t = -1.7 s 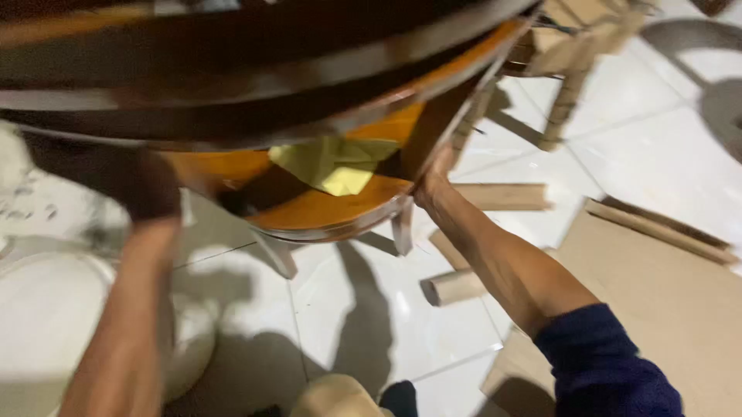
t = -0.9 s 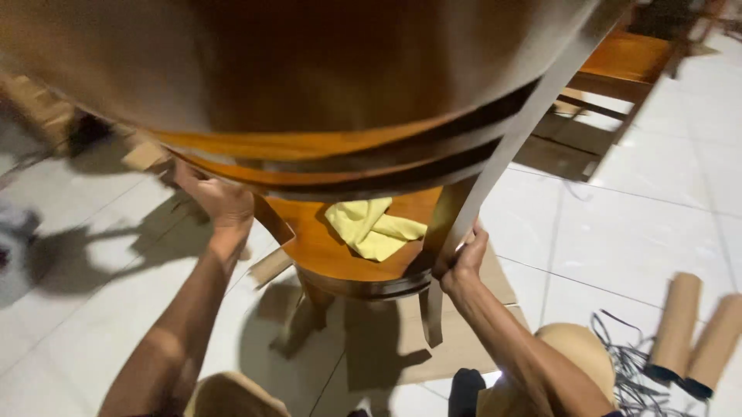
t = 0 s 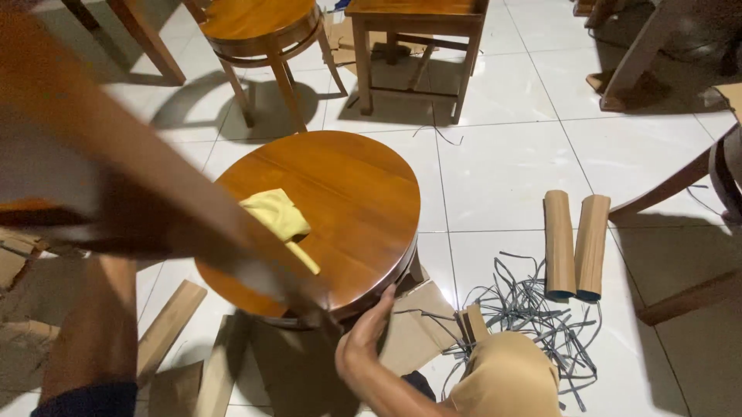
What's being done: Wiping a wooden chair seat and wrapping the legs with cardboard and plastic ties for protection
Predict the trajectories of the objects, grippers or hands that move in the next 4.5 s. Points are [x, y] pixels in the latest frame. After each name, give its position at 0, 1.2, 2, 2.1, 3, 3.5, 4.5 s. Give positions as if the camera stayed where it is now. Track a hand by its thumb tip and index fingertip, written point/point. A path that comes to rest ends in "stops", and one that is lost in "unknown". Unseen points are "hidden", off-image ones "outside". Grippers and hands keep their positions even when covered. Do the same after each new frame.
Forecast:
wooden chair with round seat: [307, 226] [289, 231] [276, 240] [286, 229] stops
yellow cloth: [276, 220] [224, 239] [224, 239] [224, 239] [123, 254] [306, 401] [228, 202]
left hand: [79, 148]/[99, 139] [217, 266]/[197, 250] [160, 263]/[155, 240] [179, 265]/[171, 233] [86, 285]/[38, 286] outside [329, 328]/[299, 290]
right hand: [395, 291]/[379, 283] [402, 262]/[382, 255] [361, 330]/[351, 318] [361, 332]/[367, 326] [333, 354]/[328, 358] outside/[315, 405] [212, 169]/[217, 173]

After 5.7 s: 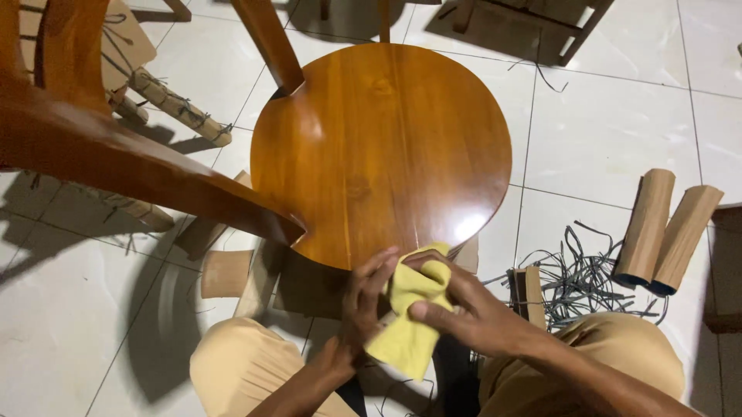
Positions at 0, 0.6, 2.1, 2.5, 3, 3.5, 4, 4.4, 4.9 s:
wooden chair with round seat: [380, 159] [380, 159] [380, 159] [360, 160] [351, 114] [343, 123] [351, 133] [355, 117] [355, 117]
yellow cloth: [412, 310] [374, 172] [527, 398] stops
brown cardboard sleeve: [643, 227] [643, 227] [643, 227] [643, 227] [643, 227] [637, 239] [710, 209] [494, 337] [453, 290]
left hand: [415, 299]/[395, 262] [366, 170]/[388, 134] [385, 255]/[394, 242] [276, 243]/[268, 254] [269, 181]/[256, 193] [263, 201]/[258, 202] [282, 212]/[271, 223] [471, 361]/[449, 266] [433, 280]/[445, 247]
right hand: [414, 307]/[401, 276] [434, 295]/[421, 272] [580, 305]/[584, 301] [438, 272]/[441, 248] [432, 242]/[438, 217] [633, 279]/[620, 292] outside [514, 317]/[481, 303] [452, 274]/[447, 266]

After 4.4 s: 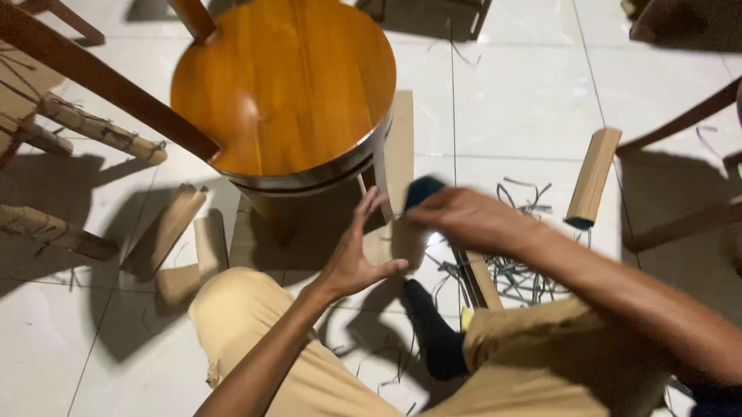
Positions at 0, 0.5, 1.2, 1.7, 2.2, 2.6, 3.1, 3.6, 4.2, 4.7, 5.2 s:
wooden chair with round seat: [283, 88] [283, 88] [283, 88] [283, 88] [283, 88] [289, 76] [248, 106] [260, 109] stops
brown cardboard sleeve: [412, 229] [382, 210] [385, 169] [374, 177] [376, 178] [379, 172] [331, 213] [336, 229] [340, 223] [335, 230] [330, 231]
left hand: [407, 267]/[375, 190] [376, 220]/[382, 188] [357, 199]/[356, 189] [332, 205]/[331, 217] [339, 200]/[335, 206] [258, 161]/[255, 168] [166, 162]/[187, 166] [314, 230]/[304, 243] [341, 218]/[335, 239] [336, 217]/[332, 246] [303, 230]/[293, 246]
right hand: [440, 223]/[410, 217] [391, 209]/[387, 205] [403, 171]/[397, 159] [386, 161]/[385, 133] [375, 179]/[381, 153] [370, 171]/[386, 141] [315, 229]/[325, 202] [320, 233]/[325, 202] [338, 219]/[336, 213] [336, 219]/[334, 204] [338, 201]/[332, 191]

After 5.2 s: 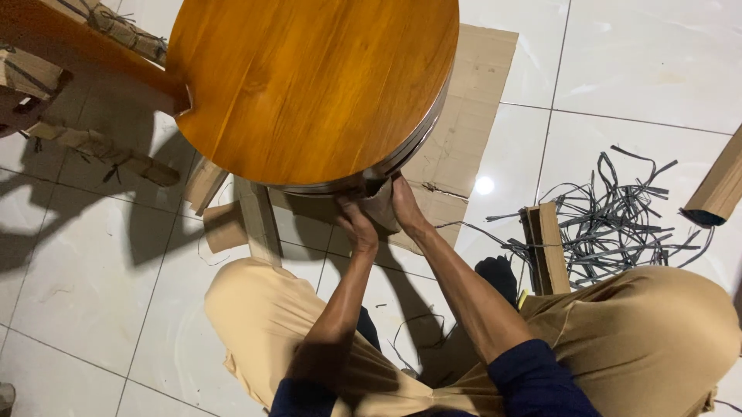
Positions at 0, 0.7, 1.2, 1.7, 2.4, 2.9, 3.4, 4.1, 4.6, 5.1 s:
brown cardboard sleeve: [379, 208] [371, 200] [365, 197] [371, 202] [381, 202] [374, 177] [422, 188] [426, 181] [406, 198] [381, 206]
black plastic tie: hidden hidden hidden hidden hidden hidden hidden [634, 234] [628, 236] [498, 97]
left hand: [349, 194]/[339, 206] [336, 186]/[334, 175] [335, 171]/[328, 159] [353, 174]/[337, 160] [377, 202]/[384, 209] [379, 179]/[370, 202] [385, 170]/[379, 180] [387, 171]/[375, 184] [390, 186]/[380, 203] [402, 191]/[397, 200]
right hand: [389, 170]/[384, 156] [389, 168]/[387, 162] [386, 169]/[383, 163] [386, 172]/[381, 166] [392, 179]/[379, 168] [386, 177]/[382, 177] [526, 315]/[529, 321] [632, 228]/[625, 234] [631, 228]/[631, 234] [476, 117]/[473, 113]

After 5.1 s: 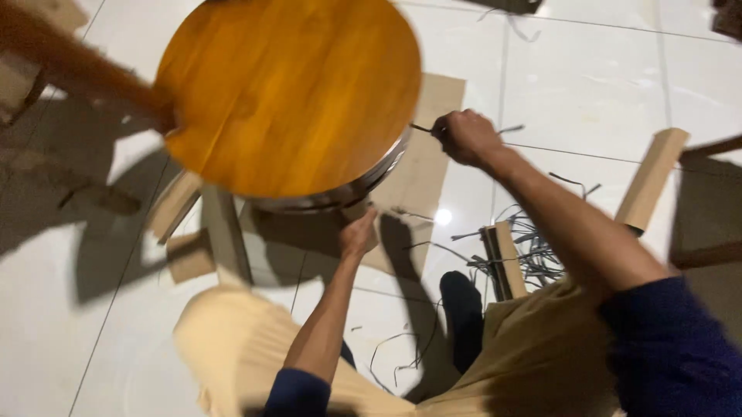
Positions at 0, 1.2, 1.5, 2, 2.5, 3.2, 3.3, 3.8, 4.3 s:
black plastic tie: [458, 130] [369, 201] [370, 197] [344, 218] [353, 223] [352, 241] [351, 240] [353, 234] [344, 225]
left hand: [375, 211]/[369, 221] [338, 225]/[343, 228] [340, 207]/[337, 214] [337, 228]/[330, 230] [347, 228]/[346, 225] [360, 231]/[358, 230] [359, 232]/[357, 233] [352, 234]/[353, 230] [327, 229]/[340, 228]
right hand: [440, 145]/[437, 142] [349, 223]/[347, 194] [346, 221]/[345, 197] [362, 215]/[367, 207] [375, 227]/[372, 227] [356, 223]/[365, 228] [352, 223]/[361, 224] [359, 223]/[359, 222] [354, 226]/[353, 228]

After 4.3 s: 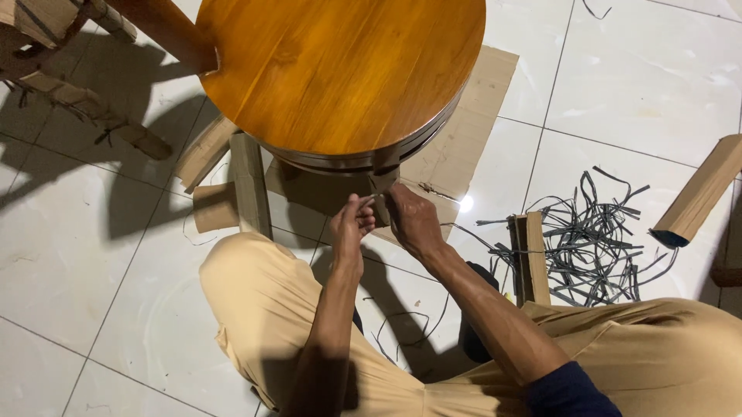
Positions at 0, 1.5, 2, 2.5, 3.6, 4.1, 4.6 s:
left hand: [357, 200]/[370, 201] [358, 197]/[366, 206] [342, 200]/[335, 190] [352, 182]/[348, 180] [372, 200]/[372, 213] [376, 197]/[361, 211] [376, 201]/[363, 218]
right hand: [387, 200]/[386, 202] [378, 198]/[383, 196] [400, 186]/[398, 193] [400, 184]/[404, 194] [374, 203]/[369, 212] [379, 195]/[380, 192] [382, 194]/[382, 198]

